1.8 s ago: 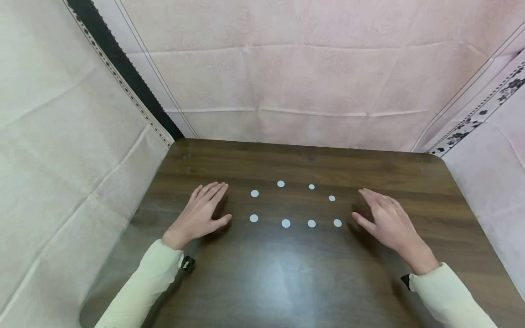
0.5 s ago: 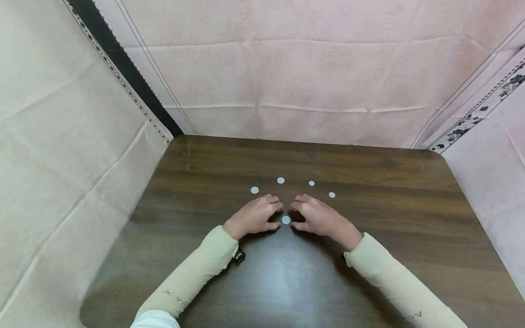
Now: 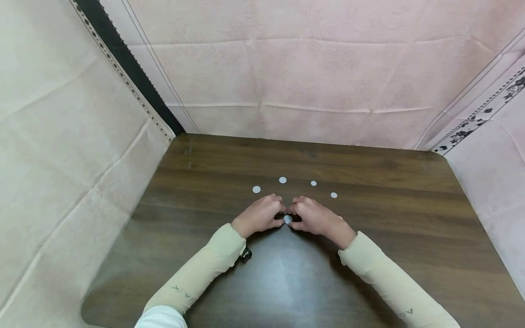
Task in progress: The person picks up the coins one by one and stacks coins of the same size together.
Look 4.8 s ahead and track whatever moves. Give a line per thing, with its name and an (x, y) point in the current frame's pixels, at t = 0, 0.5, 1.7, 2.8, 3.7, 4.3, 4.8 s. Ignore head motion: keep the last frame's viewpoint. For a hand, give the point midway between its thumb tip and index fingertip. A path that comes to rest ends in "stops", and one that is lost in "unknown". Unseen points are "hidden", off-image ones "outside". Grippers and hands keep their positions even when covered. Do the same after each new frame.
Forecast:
large silver coin: (288, 220) (287, 218) (287, 234) stops
large silver coin: (255, 214) (255, 214) (255, 214) (255, 214) (256, 215) (264, 220) (272, 226)
left hand: (283, 219) (283, 221) (284, 238) (255, 218) (253, 217) (260, 221) (267, 227)
right hand: (287, 221) (289, 221) (293, 239) stops

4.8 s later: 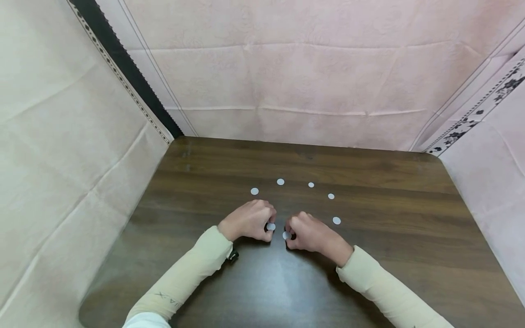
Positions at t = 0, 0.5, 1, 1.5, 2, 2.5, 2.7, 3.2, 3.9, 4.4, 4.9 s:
large silver coin: (271, 227) (280, 229) (283, 231) (284, 233) stops
left hand: (266, 228) (274, 231) (277, 233) (278, 237) (282, 238) (281, 238) (281, 237) (280, 236) (280, 235) (270, 230) (245, 207)

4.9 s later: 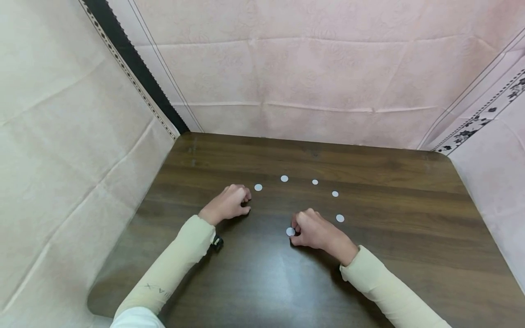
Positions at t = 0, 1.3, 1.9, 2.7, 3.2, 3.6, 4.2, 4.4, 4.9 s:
silver coin: (258, 187) (259, 188) (257, 200) (256, 224) (257, 229) stops
left hand: (248, 204) (256, 190) (253, 201) (252, 226) (254, 230) stops
right hand: (293, 235) (293, 236) (292, 236) (292, 235) (292, 235) (292, 234) (294, 224) (291, 212) (285, 185)

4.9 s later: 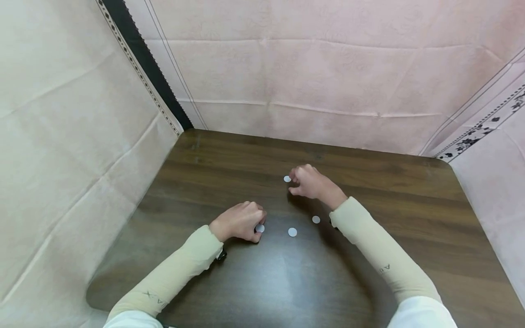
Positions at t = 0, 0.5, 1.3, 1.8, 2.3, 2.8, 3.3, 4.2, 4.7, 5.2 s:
silver coin: (287, 179) (287, 179) (286, 179) (287, 180) (296, 185) (293, 200) (282, 215) (265, 226) (263, 227) (260, 227)
right hand: (289, 185) (287, 179) (287, 181) (286, 183) (295, 186) (292, 202) (281, 216) (267, 230) stops

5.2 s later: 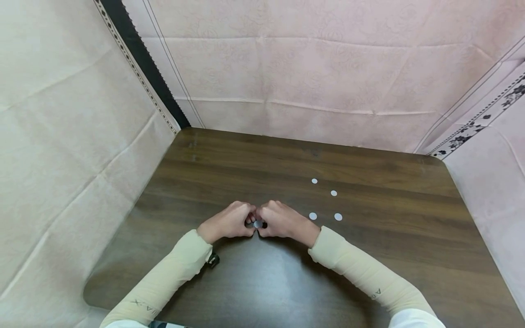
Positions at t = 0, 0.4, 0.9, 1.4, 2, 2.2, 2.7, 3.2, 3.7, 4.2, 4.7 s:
silver coin: (313, 216) (313, 216) (313, 216) (313, 216) (313, 216) (313, 216) (313, 216) (313, 217) (314, 217) (317, 218) (316, 228)
right hand: (261, 228) (261, 228) (261, 228) (261, 227) (276, 216) (290, 212) (316, 216) (317, 218) (318, 217) (319, 220) (318, 229)

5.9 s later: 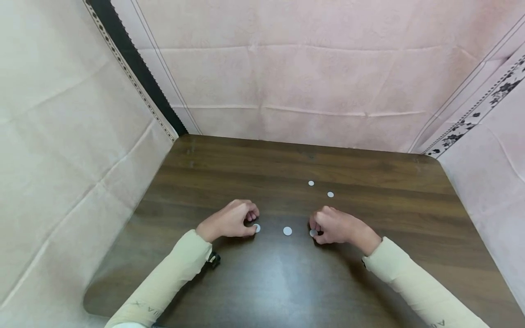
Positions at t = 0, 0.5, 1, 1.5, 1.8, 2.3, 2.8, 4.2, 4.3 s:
silver coin: (335, 217) (335, 217) (335, 217) (335, 217) (335, 217) (335, 217) (334, 217) (330, 226) (328, 227)
left hand: (256, 223) (293, 227) (305, 233) (310, 234) stops
right hand: (313, 234) (314, 233) (318, 234) (328, 231) (337, 223) (335, 218) (338, 219) (330, 227) (329, 228)

